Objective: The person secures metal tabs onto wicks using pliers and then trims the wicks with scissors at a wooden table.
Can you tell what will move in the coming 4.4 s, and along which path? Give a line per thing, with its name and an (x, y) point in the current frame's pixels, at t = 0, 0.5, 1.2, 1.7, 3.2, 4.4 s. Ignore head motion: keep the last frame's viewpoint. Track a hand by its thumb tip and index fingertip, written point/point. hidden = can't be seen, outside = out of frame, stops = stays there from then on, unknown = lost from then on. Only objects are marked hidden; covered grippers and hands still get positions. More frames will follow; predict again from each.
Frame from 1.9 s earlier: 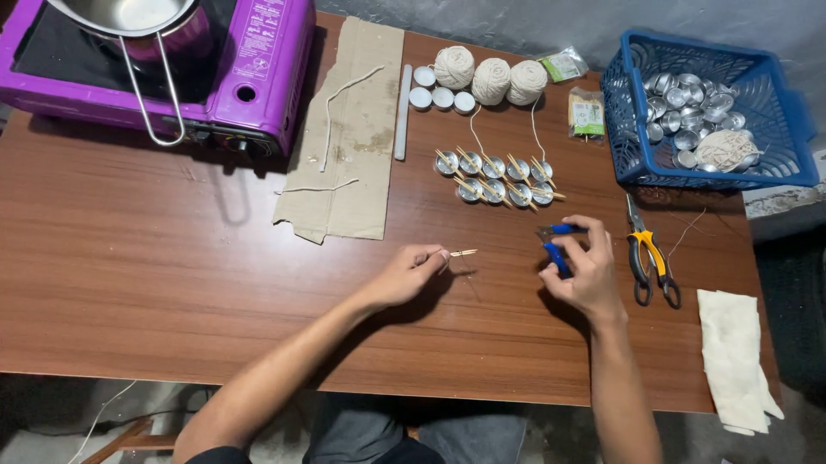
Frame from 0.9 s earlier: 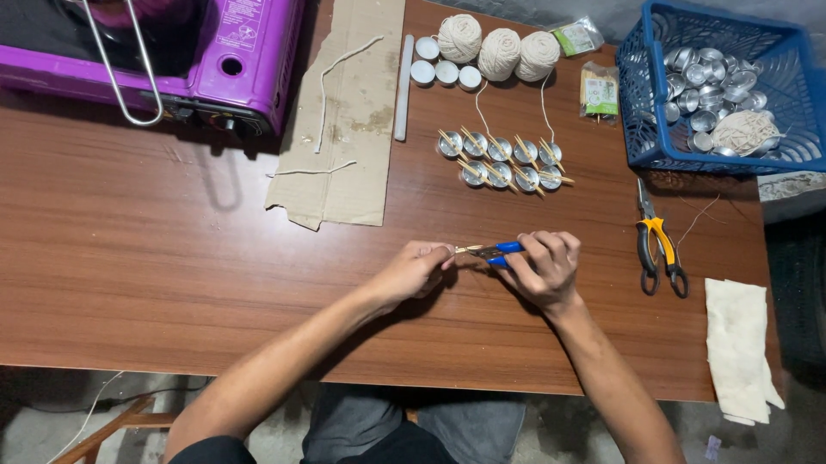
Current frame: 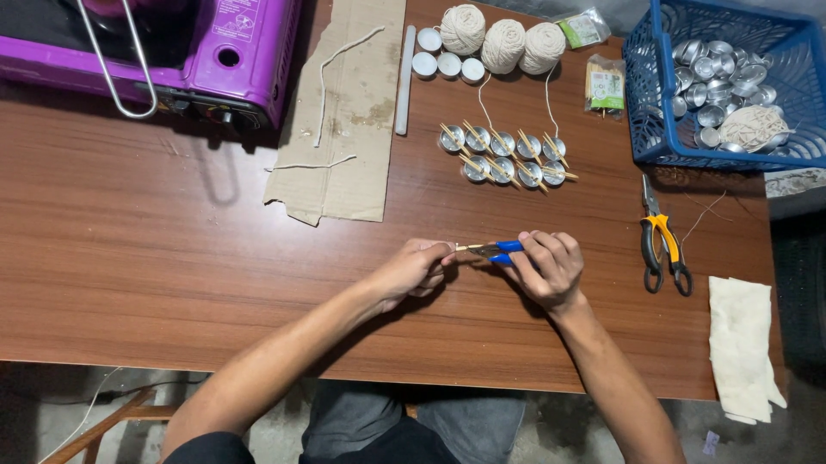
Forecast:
blue-handled wire cutters: (501, 251) (498, 252) (497, 252) (557, 235) (614, 229) (614, 229)
wire-bound pair of small wooden sticks: (465, 246) (462, 248) (462, 249) (463, 247) (455, 225) (463, 234)
left hand: (452, 255)/(447, 265) (455, 255)/(450, 264) (452, 255)/(452, 267) (452, 251)/(452, 270) (440, 231)/(438, 255) (445, 240)/(441, 262)
right hand: (501, 255)/(516, 258) (496, 252)/(513, 260) (489, 256)/(510, 261) (537, 237)/(555, 242) (493, 218)/(491, 204) (640, 204)/(648, 196)

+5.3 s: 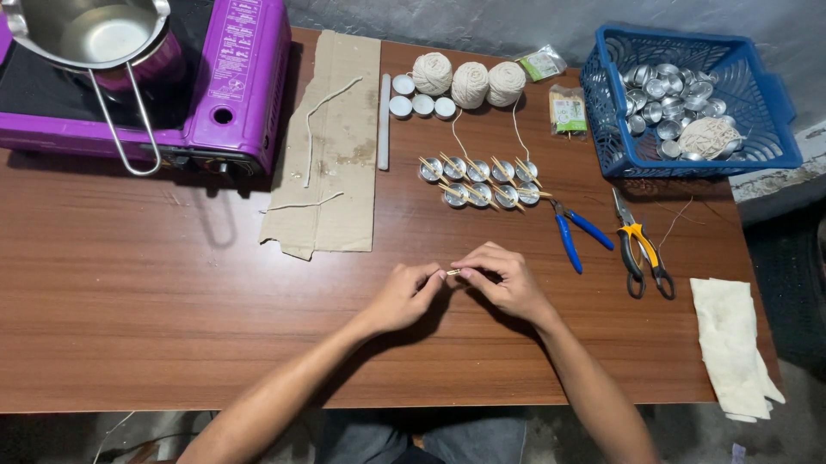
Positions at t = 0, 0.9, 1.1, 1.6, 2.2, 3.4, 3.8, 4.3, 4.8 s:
yellow and black needle-nose pliers: (630, 231) (630, 231) (630, 231) (630, 231) (630, 231) (637, 238) (665, 241) (534, 326) (485, 341)
right hand: (461, 270)/(453, 269) (452, 277)/(447, 273) (451, 277)/(451, 271) (455, 283)/(451, 271) (451, 279)/(447, 271) (622, 266)/(643, 261) (660, 267)/(670, 264) (550, 336)/(523, 344) (500, 348)/(472, 358)

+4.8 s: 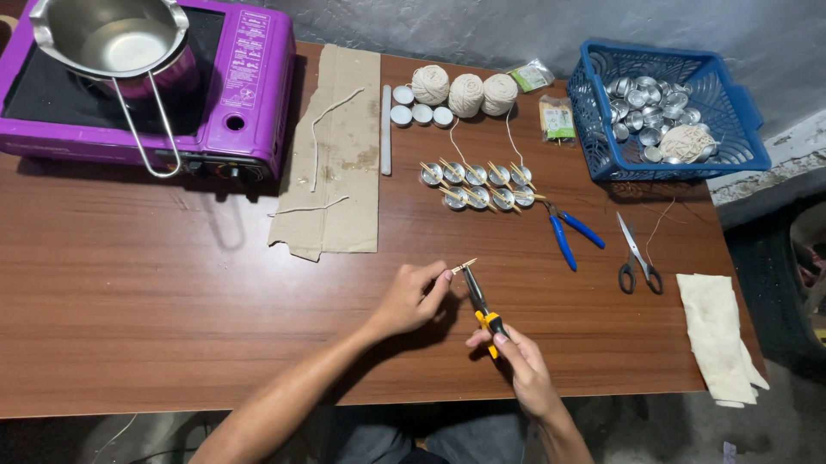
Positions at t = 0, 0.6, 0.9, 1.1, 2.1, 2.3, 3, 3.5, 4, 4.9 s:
yellow and black needle-nose pliers: (487, 318) (481, 316) (487, 316) (490, 319) (528, 297) (537, 282) (507, 250) (502, 256) (501, 257) (502, 263)
left hand: (450, 274)/(440, 297) (449, 275)/(456, 293) (454, 279)/(453, 294) (458, 281)/(461, 295) (445, 279)/(435, 294) (446, 280)/(434, 296) (440, 266)/(432, 284) (447, 270)/(438, 285) stops
right hand: (499, 333)/(472, 344) (487, 330)/(470, 333) (486, 344)/(479, 315) (486, 350)/(477, 340) (523, 327)/(505, 300) (522, 298)/(513, 286) (516, 257)/(501, 226) (509, 261)/(495, 236) (505, 260)/(493, 239) (502, 263)/(502, 252)

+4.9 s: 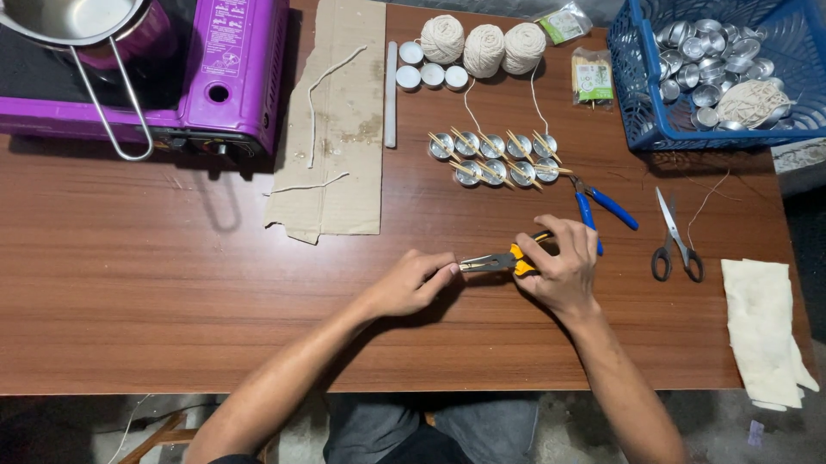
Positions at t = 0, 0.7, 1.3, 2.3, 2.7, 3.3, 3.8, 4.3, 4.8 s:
right hand: (520, 252)/(521, 241) (516, 255)/(523, 248) (518, 252)/(523, 252) (524, 250)/(527, 243) (525, 253)/(532, 264) (531, 254)/(533, 249) (529, 254)/(532, 250) (525, 258)/(525, 252) (526, 250)/(538, 262)

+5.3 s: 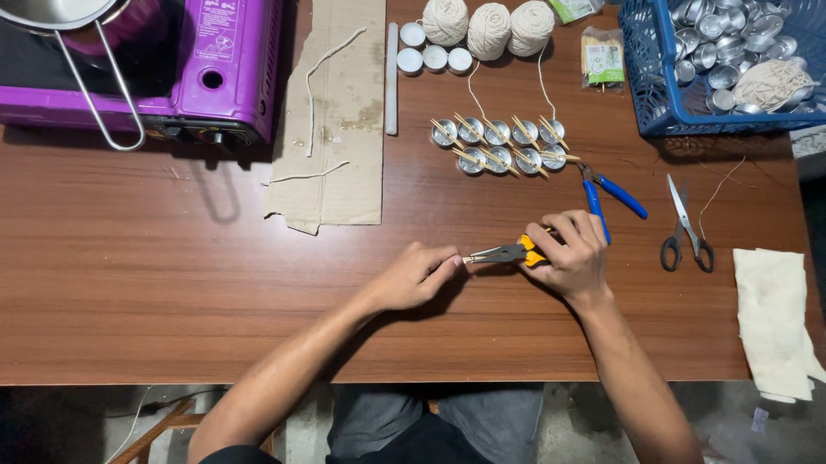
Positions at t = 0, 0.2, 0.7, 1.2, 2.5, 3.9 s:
yellow and black needle-nose pliers: (529, 251) (531, 252) (530, 250) (530, 248) (525, 252) (506, 312)
right hand: (524, 242)/(532, 233) (527, 242)/(535, 234) (529, 240)/(535, 236) (535, 236)/(533, 224) (518, 251)/(525, 231) (493, 330)/(483, 292)

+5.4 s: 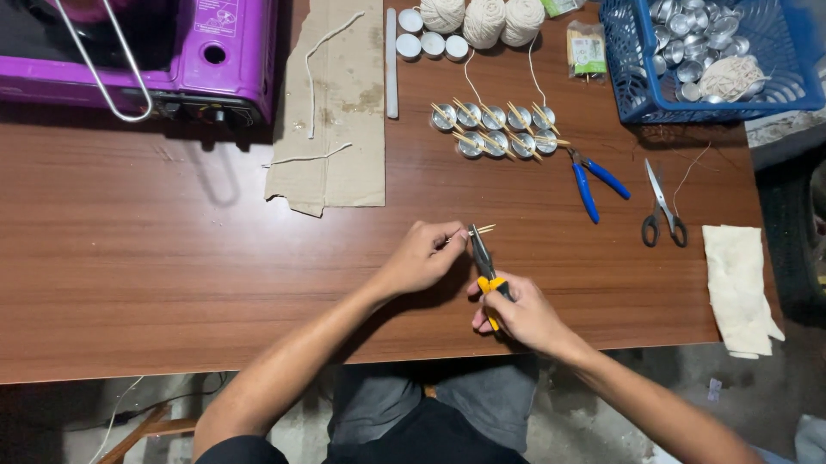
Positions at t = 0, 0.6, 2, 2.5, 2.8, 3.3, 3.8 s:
yellow and black needle-nose pliers: (490, 284) (499, 279) (514, 232) (519, 224) (525, 239) (513, 278) (504, 284)
wire-bound pair of small wooden sticks: (479, 231) (476, 230) (479, 238) (478, 235) (467, 218) (470, 220) (473, 226)
left hand: (467, 235)/(453, 256) (466, 234)/(462, 257) (463, 249)/(467, 245) (462, 242)/(453, 254) (452, 222)/(449, 244) (453, 225)/(451, 248) (459, 235)/(456, 256)
right hand: (484, 299)/(469, 292) (490, 298)/(494, 306) (478, 243)/(491, 234) (495, 229)/(499, 216) (510, 254)/(496, 230) (508, 307)/(487, 278) (496, 306)/(469, 267)

